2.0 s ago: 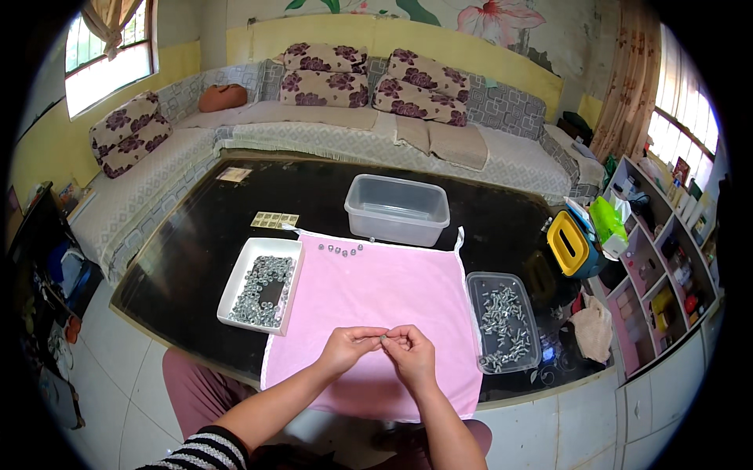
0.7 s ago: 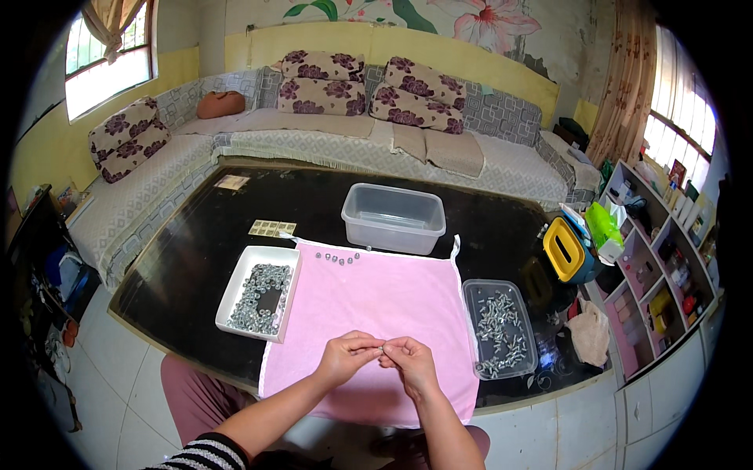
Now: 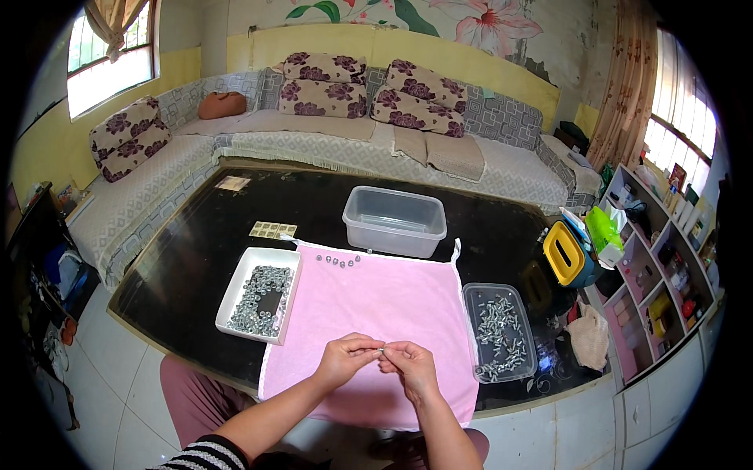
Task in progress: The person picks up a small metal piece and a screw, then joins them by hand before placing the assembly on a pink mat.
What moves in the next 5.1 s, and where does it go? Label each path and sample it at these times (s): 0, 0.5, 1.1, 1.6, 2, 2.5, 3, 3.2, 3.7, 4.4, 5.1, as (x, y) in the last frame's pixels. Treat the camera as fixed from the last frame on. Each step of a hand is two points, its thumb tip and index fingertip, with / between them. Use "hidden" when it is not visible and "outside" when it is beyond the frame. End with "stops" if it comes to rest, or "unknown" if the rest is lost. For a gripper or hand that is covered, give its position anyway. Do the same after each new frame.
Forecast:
right hand: (388, 348)/(386, 349) (387, 347)/(383, 362) (391, 345)/(383, 363) (389, 345)/(384, 365) (390, 345)/(385, 357) stops

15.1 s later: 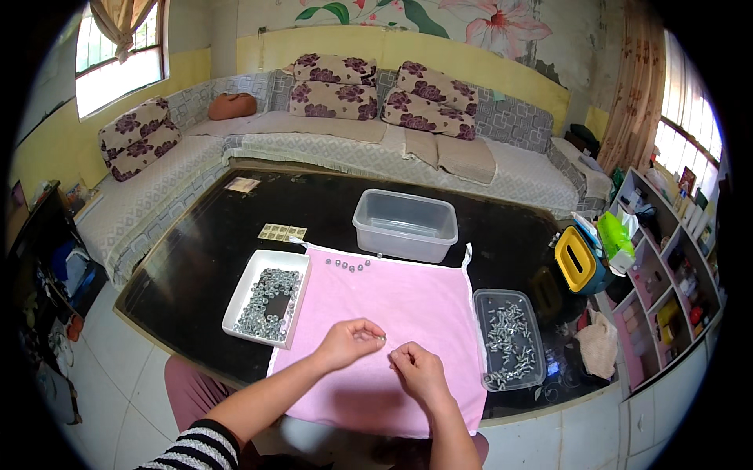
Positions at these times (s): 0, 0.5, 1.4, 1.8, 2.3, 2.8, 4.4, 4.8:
small metal nut and screw assembly: (384, 337) (370, 273) stops
left hand: (381, 343)/(380, 336) (369, 274)/(369, 269) (364, 267)/(363, 262) (364, 274)/(362, 271) (376, 275)/(375, 269) (369, 271)/(370, 264) (365, 274)/(367, 266) (363, 275)/(363, 267)

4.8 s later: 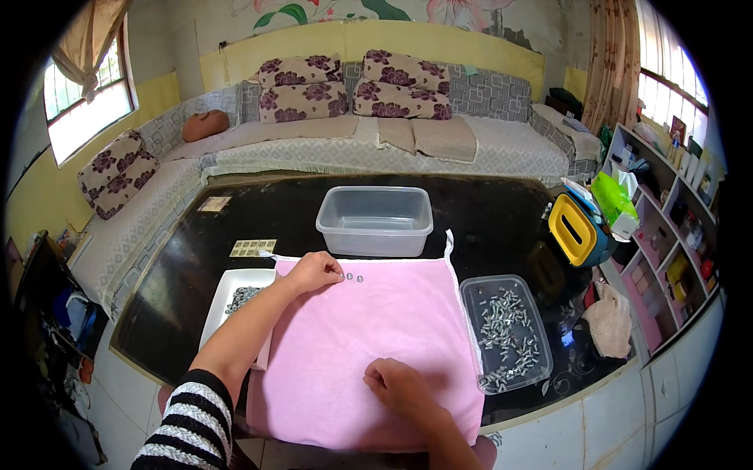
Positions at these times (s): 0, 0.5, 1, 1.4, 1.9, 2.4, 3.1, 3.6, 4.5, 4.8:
left hand: (340, 280)/(339, 271) (315, 275)/(318, 267) (313, 279)/(318, 271) (318, 272)/(318, 268) (321, 277)/(322, 270) (323, 276)/(322, 271) (310, 275)/(311, 269) (312, 276)/(313, 273) (302, 278)/(305, 269) (302, 276)/(308, 270)

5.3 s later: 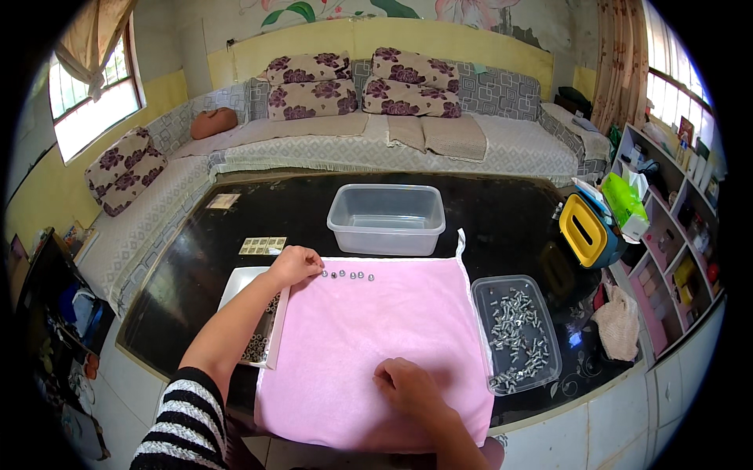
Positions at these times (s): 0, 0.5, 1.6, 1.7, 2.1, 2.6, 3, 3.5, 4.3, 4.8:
left hand: (320, 269)/(320, 267) (308, 273)/(309, 268) (308, 273)/(309, 270) (307, 274)/(308, 271) (308, 273)/(308, 266) (318, 275)/(322, 268) (324, 275)/(326, 268) (333, 276)/(334, 268) (353, 394)/(358, 366) (344, 409)/(347, 383)

